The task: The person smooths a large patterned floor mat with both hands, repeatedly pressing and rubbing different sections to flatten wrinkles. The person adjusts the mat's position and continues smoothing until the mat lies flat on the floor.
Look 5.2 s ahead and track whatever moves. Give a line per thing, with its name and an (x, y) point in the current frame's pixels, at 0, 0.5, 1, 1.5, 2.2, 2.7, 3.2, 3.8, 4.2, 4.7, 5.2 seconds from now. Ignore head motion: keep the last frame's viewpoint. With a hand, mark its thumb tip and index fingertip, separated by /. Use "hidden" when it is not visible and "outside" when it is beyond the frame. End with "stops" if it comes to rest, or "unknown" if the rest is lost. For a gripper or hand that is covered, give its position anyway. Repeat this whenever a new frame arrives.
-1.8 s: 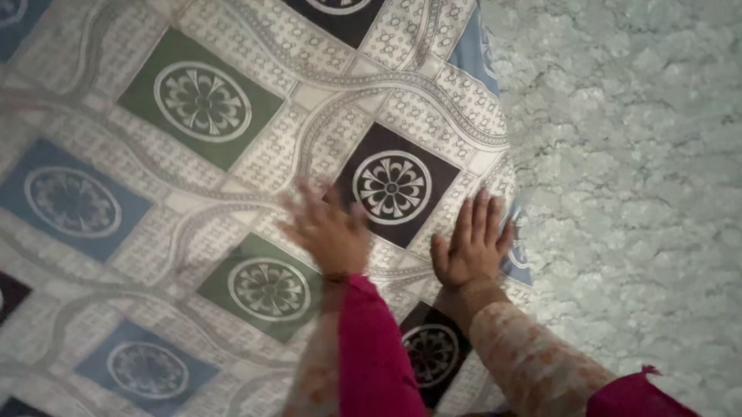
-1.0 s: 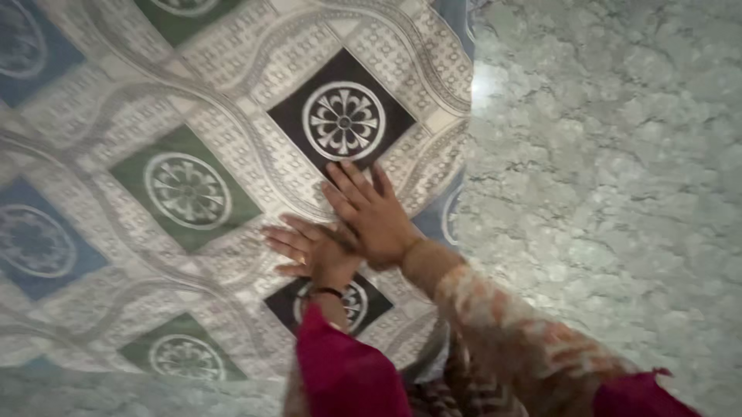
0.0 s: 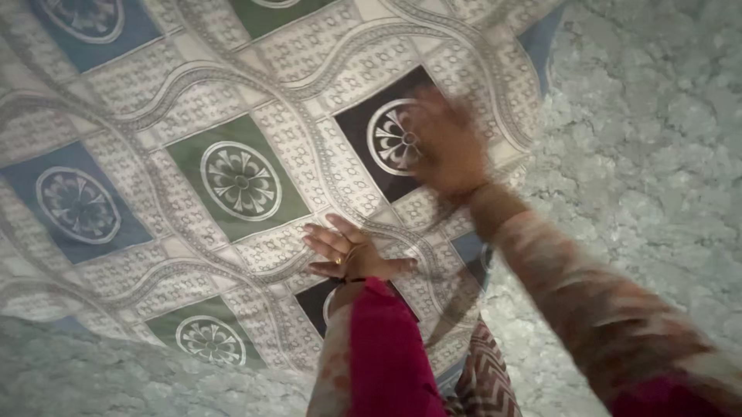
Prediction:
patterned cloth mat: (267, 174) (257, 177) (248, 182) (252, 183) (302, 144) (314, 136) (305, 106) (279, 81) (271, 63) (258, 56) (280, 14)
left hand: (411, 261)/(327, 219) (414, 260)/(329, 218) (409, 257)/(329, 214) (413, 260)/(335, 213) (412, 263)/(328, 221) (414, 261)/(328, 218) (386, 161)/(316, 145) (425, 63)/(316, 31) (425, 59)/(321, 39) (422, 52)/(330, 22) (425, 54)/(317, 34)
right hand: (408, 157)/(408, 119) (365, 153)/(377, 105) (438, 48)/outside (441, 29)/outside outside outside outside outside outside outside outside

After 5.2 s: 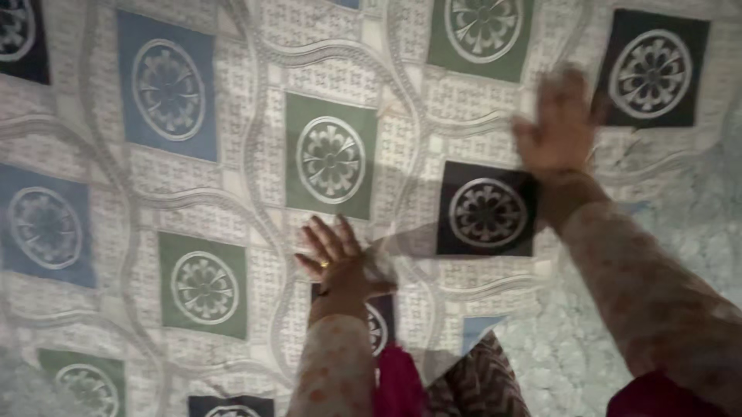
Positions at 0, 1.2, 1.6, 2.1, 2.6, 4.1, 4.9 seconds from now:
patterned cloth mat: (313, 197) (397, 116) (381, 94) (409, 60) (469, 35) (494, 35) (534, 15)
left hand: (397, 287)/(334, 216) (395, 169)/(369, 121) (504, 98)/(422, 31) (500, 95)/(418, 36) (499, 106)/(413, 43) (488, 115)/(408, 42) (482, 115)/(406, 44)
right hand: (515, 121)/(547, 74) (537, 135)/(568, 92) (536, 135)/(566, 94) (511, 114)/(540, 69) outside (566, 80)/(585, 36) (723, 45)/outside

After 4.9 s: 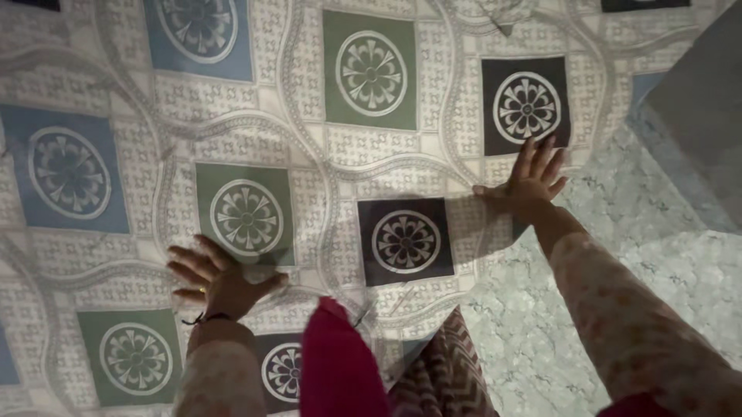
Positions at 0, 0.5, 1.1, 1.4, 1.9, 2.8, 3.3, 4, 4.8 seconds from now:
patterned cloth mat: (307, 191) (320, 150) (394, 111) (416, 79) (421, 64) (414, 66) (408, 84) (391, 113) (423, 67)
left hand: (283, 276)/(192, 236) (386, 184)/(333, 149) (527, 135)/(457, 110) (529, 138)/(453, 105) (532, 146)/(452, 112) (527, 153)/(451, 117) (528, 154)/(455, 115) (534, 144)/(455, 110) (528, 149)/(452, 114)
right hand: (475, 190)/(532, 137) (472, 194)/(527, 142) (505, 188)/(522, 149) (558, 127)/(566, 102) (613, 17)/outside outside (650, 32)/(691, 10) (650, 73)/(687, 64) (614, 31)/outside

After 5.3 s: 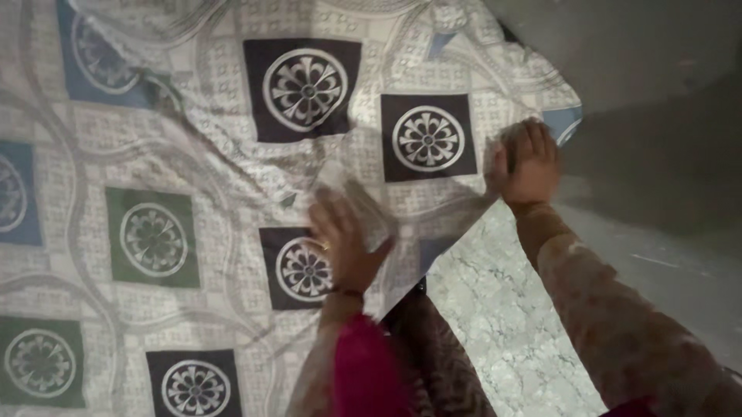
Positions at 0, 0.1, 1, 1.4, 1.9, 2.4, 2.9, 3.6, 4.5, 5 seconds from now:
patterned cloth mat: (243, 191) (254, 181) (268, 144) (264, 171) (240, 236) (205, 293) (177, 319) (148, 342) (53, 315) (11, 296)
left hand: (395, 241)/(331, 198) (422, 234)/(359, 180) (428, 228)/(360, 172) (430, 227)/(362, 172) (425, 244)/(384, 187) (324, 285)/(307, 251) (303, 357)/(272, 322) (90, 302)/(3, 305) (100, 312)/(25, 311) (107, 313)/(38, 319)
right hand: (496, 152)/(515, 122) (502, 137)/(518, 106) (492, 113)/(519, 69) (537, 162)/(567, 151) (431, 188)/(450, 149) (379, 232)/(389, 197) (323, 314)/(329, 278) (203, 336)/(199, 298) (44, 332)/(15, 319) outside

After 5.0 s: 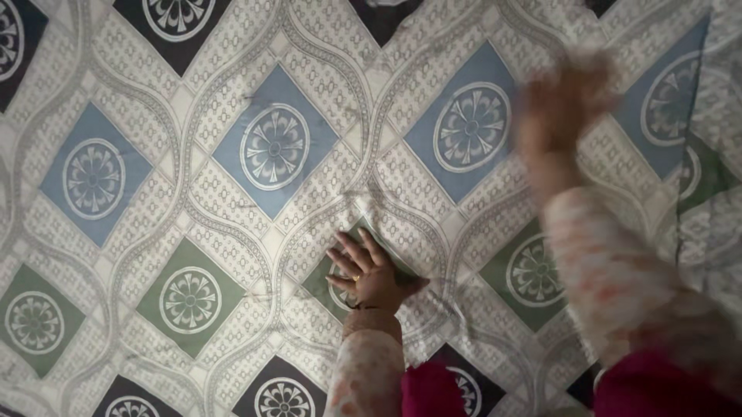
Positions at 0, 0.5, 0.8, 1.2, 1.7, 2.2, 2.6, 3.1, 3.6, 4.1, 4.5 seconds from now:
patterned cloth mat: (371, 208) (389, 187) (385, 179) (402, 171) (403, 164) (383, 126) (381, 109) (349, 135) (338, 134) (317, 145) (299, 149)
left hand: (431, 284)/(356, 233) (432, 285)/(356, 234) (432, 287)/(356, 234) (429, 288)/(354, 233) (431, 273)/(359, 233) (468, 76)/(449, 20) (230, 71)/(194, 38) (417, 167)/(411, 123) (168, 157)/(132, 139) (278, 116)/(262, 77) (156, 142)/(113, 129)
right hand: (519, 73)/(568, 44) (456, 108)/(463, 69) (610, 23)/outside (330, 184)/(306, 136) (451, 70)/(493, 27) (464, 75)/(493, 26) (450, 74)/(488, 26) stops

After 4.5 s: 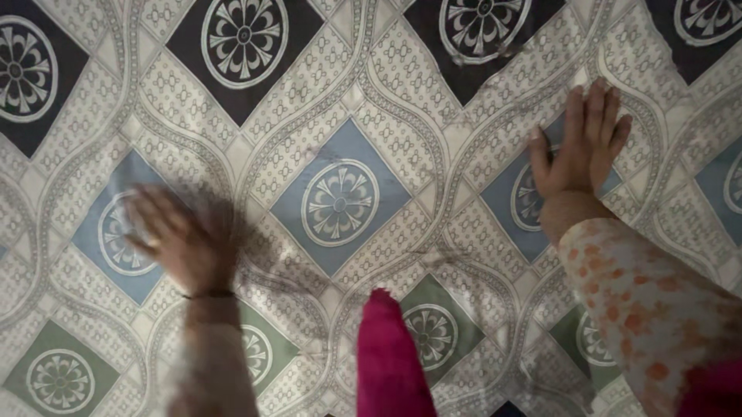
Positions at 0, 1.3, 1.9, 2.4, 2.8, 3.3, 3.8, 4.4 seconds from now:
patterned cloth mat: (371, 208) (228, 233) (178, 223) (163, 222) (157, 222) (189, 228) (159, 231) (135, 250)
left hand: (214, 197)/(165, 180) (187, 251)/(147, 233) (188, 252)/(153, 233) (189, 252)/(155, 231) (192, 251)/(156, 232) (187, 251)/(152, 231) (190, 251)/(158, 232) (163, 254)/(142, 216)
right hand: (534, 131)/(576, 88) (485, 96)/(528, 73) (181, 88)/(176, 36) (191, 28)/outside (94, 175)/(53, 144) (228, 158)/(227, 119) (226, 191)/(234, 161) (232, 196)/(236, 163)

